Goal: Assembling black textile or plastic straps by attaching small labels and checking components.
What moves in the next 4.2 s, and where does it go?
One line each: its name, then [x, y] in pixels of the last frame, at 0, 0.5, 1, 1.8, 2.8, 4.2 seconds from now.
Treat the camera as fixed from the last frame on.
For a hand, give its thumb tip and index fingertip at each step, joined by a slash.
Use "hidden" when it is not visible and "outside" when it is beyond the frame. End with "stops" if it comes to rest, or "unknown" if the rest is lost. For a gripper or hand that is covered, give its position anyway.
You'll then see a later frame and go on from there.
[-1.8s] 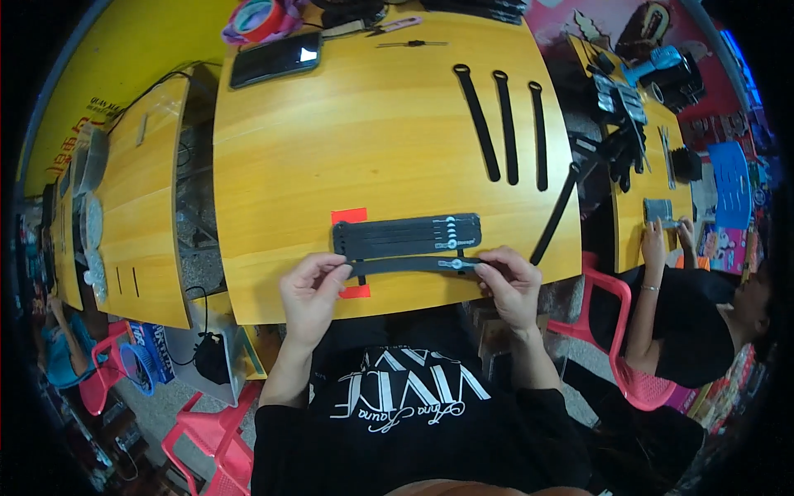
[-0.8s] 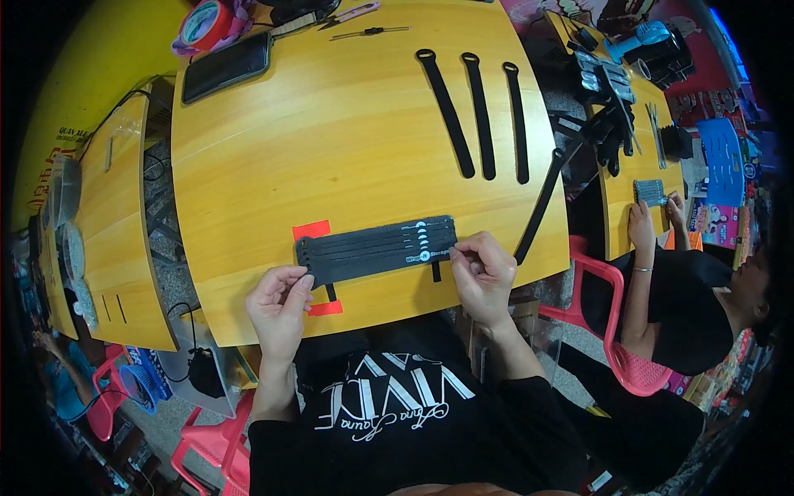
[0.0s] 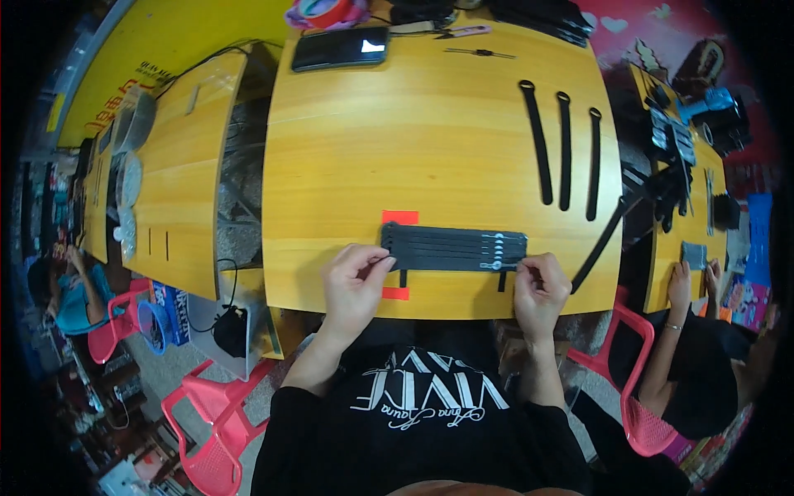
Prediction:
black cable strap with white logo: [540, 141] [540, 141] [540, 141] [518, 129] [446, 274] [474, 284]
left hand: [389, 260]/[385, 255] [387, 255]/[377, 249] [384, 254]/[376, 248] [351, 291]/[345, 282] [375, 269]/[381, 266] [464, 357]/[480, 349]
right hand: [526, 266]/[525, 268] [526, 266]/[525, 267] [526, 262]/[524, 264] [522, 164]/[525, 155] [515, 278]/[517, 272] [519, 273]/[525, 277]

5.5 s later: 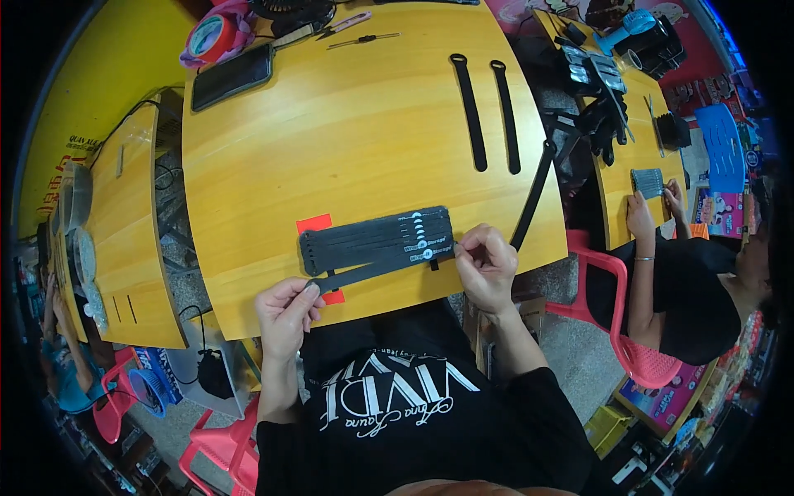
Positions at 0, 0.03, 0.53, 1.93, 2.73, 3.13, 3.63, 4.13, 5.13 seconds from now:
black cable strap with white logo: [380, 268] [380, 268] [381, 267] [379, 266] [384, 260] [388, 259] [385, 259] [384, 254] [394, 256]
left hand: [312, 286]/[317, 287] [312, 287]/[317, 288] [311, 288]/[315, 288] [310, 286]/[315, 286] [322, 278]/[322, 287] [289, 267]/[285, 275] [333, 276]/[316, 263] [325, 269]/[316, 260] [308, 263]/[312, 257]
right hand: [461, 248]/[469, 251] [461, 247]/[468, 250] [458, 246]/[467, 250] [459, 245]/[466, 250] [465, 243]/[463, 246] [467, 245]/[465, 247] [466, 243]/[464, 245] [462, 240]/[462, 242] [333, 267]/[327, 257]

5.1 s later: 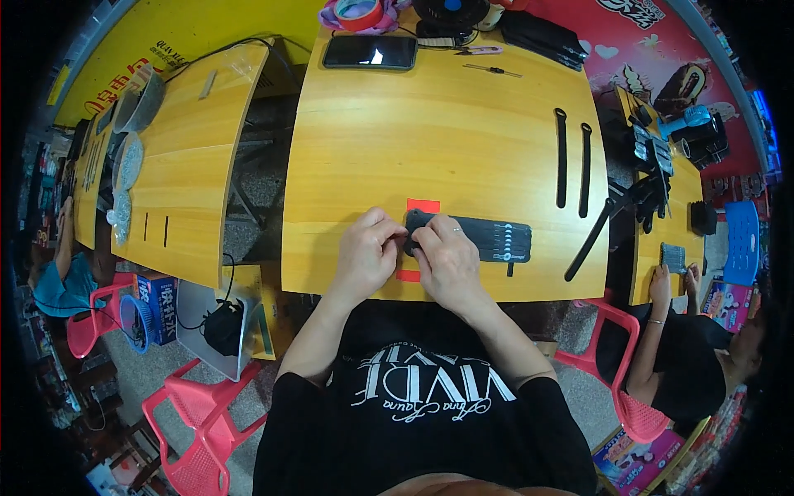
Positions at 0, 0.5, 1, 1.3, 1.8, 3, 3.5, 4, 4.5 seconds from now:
left hand: [396, 240]/[402, 236] [395, 239]/[398, 234] [392, 239]/[392, 230] [399, 239]/[400, 232] [402, 237]/[402, 232] [403, 237]/[401, 233] [400, 234]/[393, 229] [390, 235]/[387, 229] [384, 231]/[383, 226]

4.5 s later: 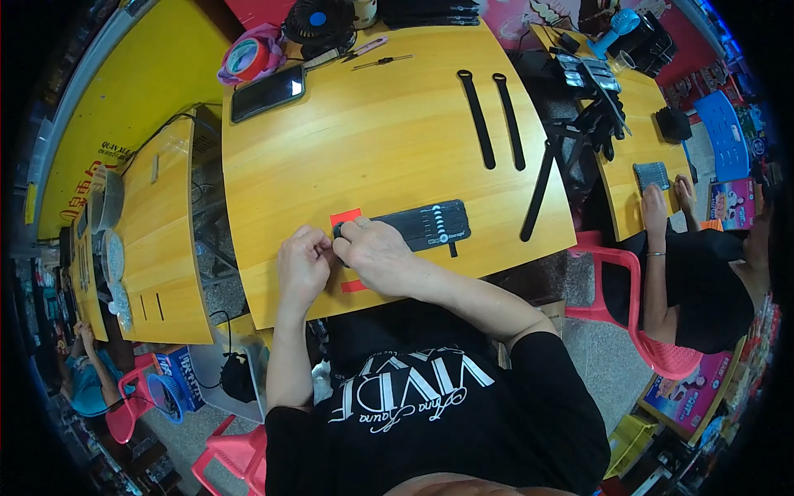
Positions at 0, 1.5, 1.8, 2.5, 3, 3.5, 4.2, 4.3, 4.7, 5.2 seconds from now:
black cable strap with white logo: [412, 246] [409, 305] [413, 287] [404, 254] stops
left hand: [327, 251]/[324, 248] [381, 300]/[383, 295] [358, 291]/[361, 283] [342, 267]/[336, 250] unknown
right hand: [353, 260]/[349, 253] [443, 314]/[438, 299] [476, 280]/[471, 275] [471, 240]/[474, 238] [472, 238]/[472, 238] [472, 237]/[472, 236] [477, 235]/[476, 236] stops

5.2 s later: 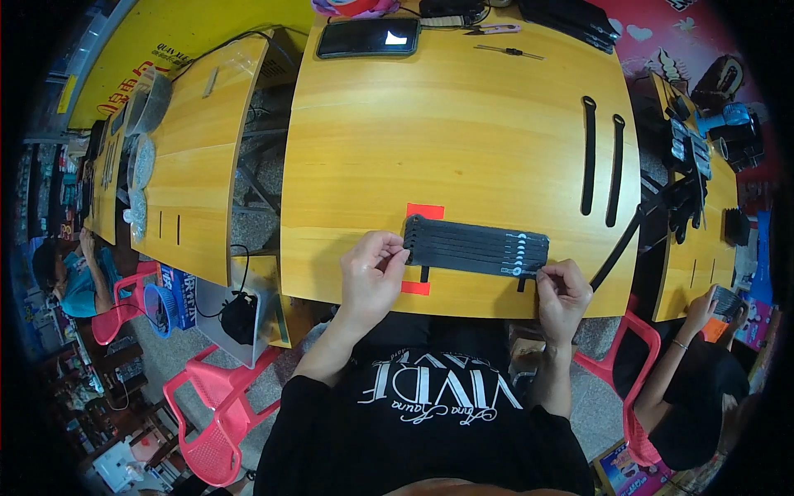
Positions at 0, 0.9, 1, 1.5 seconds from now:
left hand: [404, 252]/[398, 242] [437, 292]/[448, 267] [433, 288]/[439, 260] [439, 278]/[447, 251]
right hand: [545, 273]/[545, 275] [486, 294]/[492, 279] [465, 301]/[476, 277] [533, 284]/[552, 267]

